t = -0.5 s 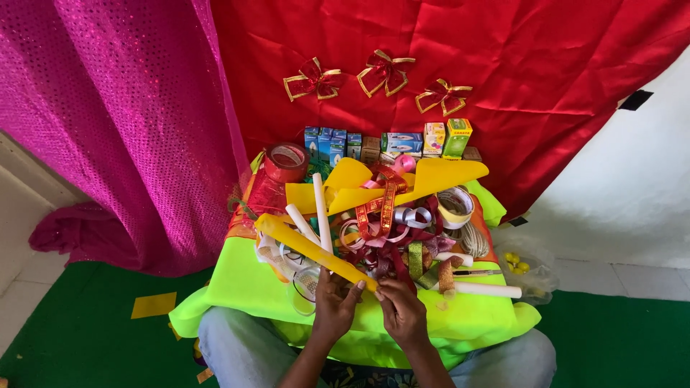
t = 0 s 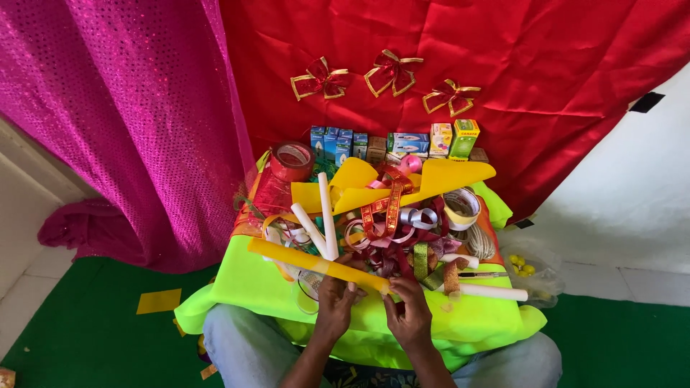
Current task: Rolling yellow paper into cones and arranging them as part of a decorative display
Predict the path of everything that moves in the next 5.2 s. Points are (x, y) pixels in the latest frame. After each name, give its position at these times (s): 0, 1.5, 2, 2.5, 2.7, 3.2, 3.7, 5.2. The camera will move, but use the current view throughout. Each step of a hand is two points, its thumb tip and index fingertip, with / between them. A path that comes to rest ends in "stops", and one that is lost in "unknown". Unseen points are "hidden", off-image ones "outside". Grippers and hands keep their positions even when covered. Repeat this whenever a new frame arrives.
rolled yellow paper tube: (320, 266) (333, 267) (338, 269) (337, 270) (340, 271) (340, 271) (334, 266) (354, 275)
left hand: (356, 281)/(354, 256) (350, 277)/(352, 267) (353, 280)/(354, 269) (351, 277)/(352, 268) (349, 277)/(349, 267) (347, 276)/(345, 260) (346, 274)/(347, 258) (340, 275)/(342, 253)
right hand: (384, 296)/(391, 288) (358, 279)/(353, 268) (356, 274)/(354, 269) (353, 275)/(354, 273) (351, 279)/(349, 275) (343, 289)/(337, 266) (379, 293)/(380, 271) (399, 296)/(403, 273)

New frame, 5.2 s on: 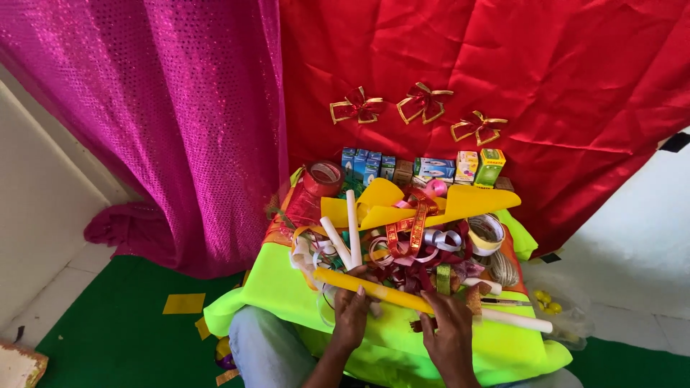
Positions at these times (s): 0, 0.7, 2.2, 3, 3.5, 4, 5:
rolled yellow paper tube: (375, 291) (376, 292) (372, 297) (377, 293) (376, 293) (373, 294) (347, 285)
left hand: (363, 289)/(366, 268) (322, 267)/(335, 262) (292, 263)/(316, 257) (309, 267)/(308, 266) (307, 269)/(307, 266) (302, 269)/(308, 264) (348, 287)/(349, 269)
right hand: (419, 316)/(424, 293) (423, 316)/(426, 302) (409, 325)/(412, 311) (419, 321)/(429, 304) (421, 321)/(431, 304) (419, 321)/(430, 307) (389, 319)/(401, 296)

